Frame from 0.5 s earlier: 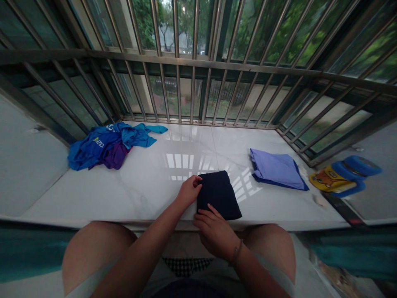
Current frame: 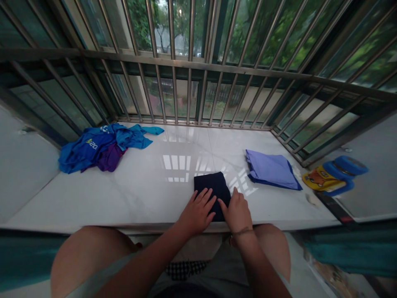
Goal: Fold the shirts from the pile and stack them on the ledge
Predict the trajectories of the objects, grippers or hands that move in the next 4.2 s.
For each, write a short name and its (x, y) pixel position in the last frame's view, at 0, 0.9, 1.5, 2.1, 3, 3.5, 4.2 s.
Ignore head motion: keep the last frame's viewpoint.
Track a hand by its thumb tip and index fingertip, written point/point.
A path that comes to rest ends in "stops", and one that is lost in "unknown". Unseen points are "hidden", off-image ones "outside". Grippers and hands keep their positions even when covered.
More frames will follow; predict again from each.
folded dark navy shirt: (212, 192) (251, 178) (273, 170) stops
bright blue T-shirt: (131, 137) (131, 137) (131, 137) (150, 159) (196, 213) (183, 221) (193, 206)
left hand: (213, 212)/(217, 197) (201, 220)/(203, 202) (198, 217)/(198, 203) unknown

